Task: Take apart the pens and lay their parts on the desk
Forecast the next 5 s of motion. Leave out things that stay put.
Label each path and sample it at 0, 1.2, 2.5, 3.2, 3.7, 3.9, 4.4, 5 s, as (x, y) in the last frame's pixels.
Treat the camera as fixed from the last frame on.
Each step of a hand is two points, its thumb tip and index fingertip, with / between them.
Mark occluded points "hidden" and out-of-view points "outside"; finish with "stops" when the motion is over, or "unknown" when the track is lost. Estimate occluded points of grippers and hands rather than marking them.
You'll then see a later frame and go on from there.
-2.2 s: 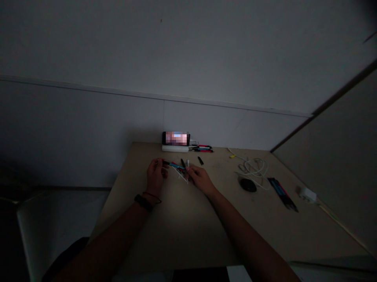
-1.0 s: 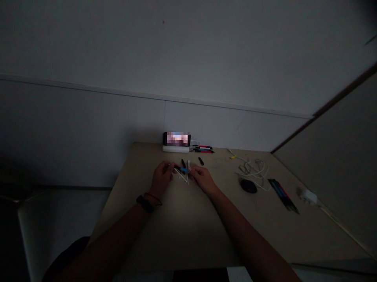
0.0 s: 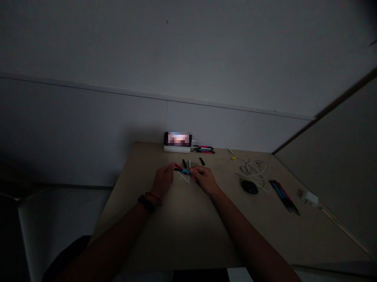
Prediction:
left hand: (174, 163)/(172, 179) (173, 162)/(175, 169) stops

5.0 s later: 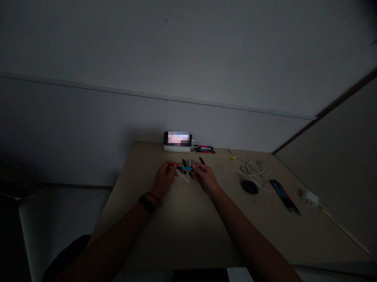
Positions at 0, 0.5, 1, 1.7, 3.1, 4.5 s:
left hand: (177, 165)/(177, 167) (176, 164)/(176, 167) (176, 164)/(176, 167) (175, 163)/(174, 176) (177, 165)/(176, 179) (177, 165)/(176, 176)

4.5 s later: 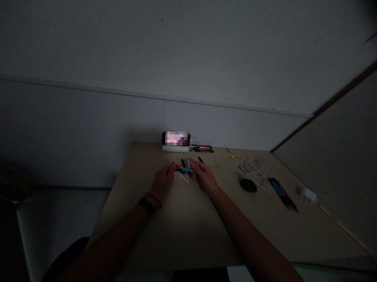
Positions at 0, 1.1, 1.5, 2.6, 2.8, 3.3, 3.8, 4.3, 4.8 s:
left hand: (175, 165)/(174, 177) (179, 168)/(176, 169) (178, 168)/(175, 170) (175, 166)/(174, 175) (175, 165)/(174, 175) (178, 167)/(177, 173) (179, 168)/(178, 175) (180, 168)/(177, 172) (179, 169)/(177, 178)

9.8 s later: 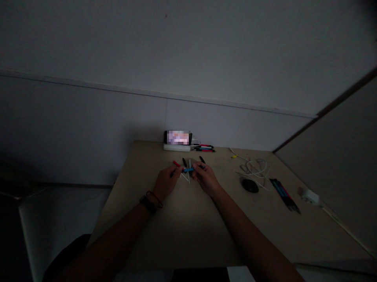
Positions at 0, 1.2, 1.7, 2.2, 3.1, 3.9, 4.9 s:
blue pen with black grip: (188, 170) (189, 170) (189, 170) (191, 171) (194, 170) (193, 171) (196, 168)
left hand: (182, 168)/(178, 178) (181, 168)/(178, 178) (183, 170)/(181, 179) (183, 169)/(178, 181) (190, 177)/(188, 184) (185, 176)/(183, 185) (191, 176)/(189, 175)
right hand: (193, 165)/(194, 168) (195, 164)/(194, 167) (194, 164)/(193, 169) (195, 166)/(193, 170) (196, 164)/(197, 170) (195, 165)/(194, 171) (201, 161)/(200, 166)

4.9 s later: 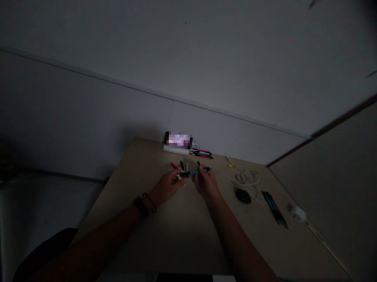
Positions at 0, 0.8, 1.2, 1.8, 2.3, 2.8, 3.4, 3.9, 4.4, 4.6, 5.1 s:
left hand: (188, 179)/(185, 179) (182, 174)/(179, 187) (182, 174)/(178, 188) (183, 175)/(178, 189) (183, 175)/(178, 189) (182, 174)/(177, 189) (184, 181)/(180, 177) (184, 179)/(181, 179) (182, 173)/(177, 186) stops
right hand: (199, 166)/(198, 171) (196, 167)/(194, 172) (195, 167)/(192, 172) (193, 168)/(190, 173) stops

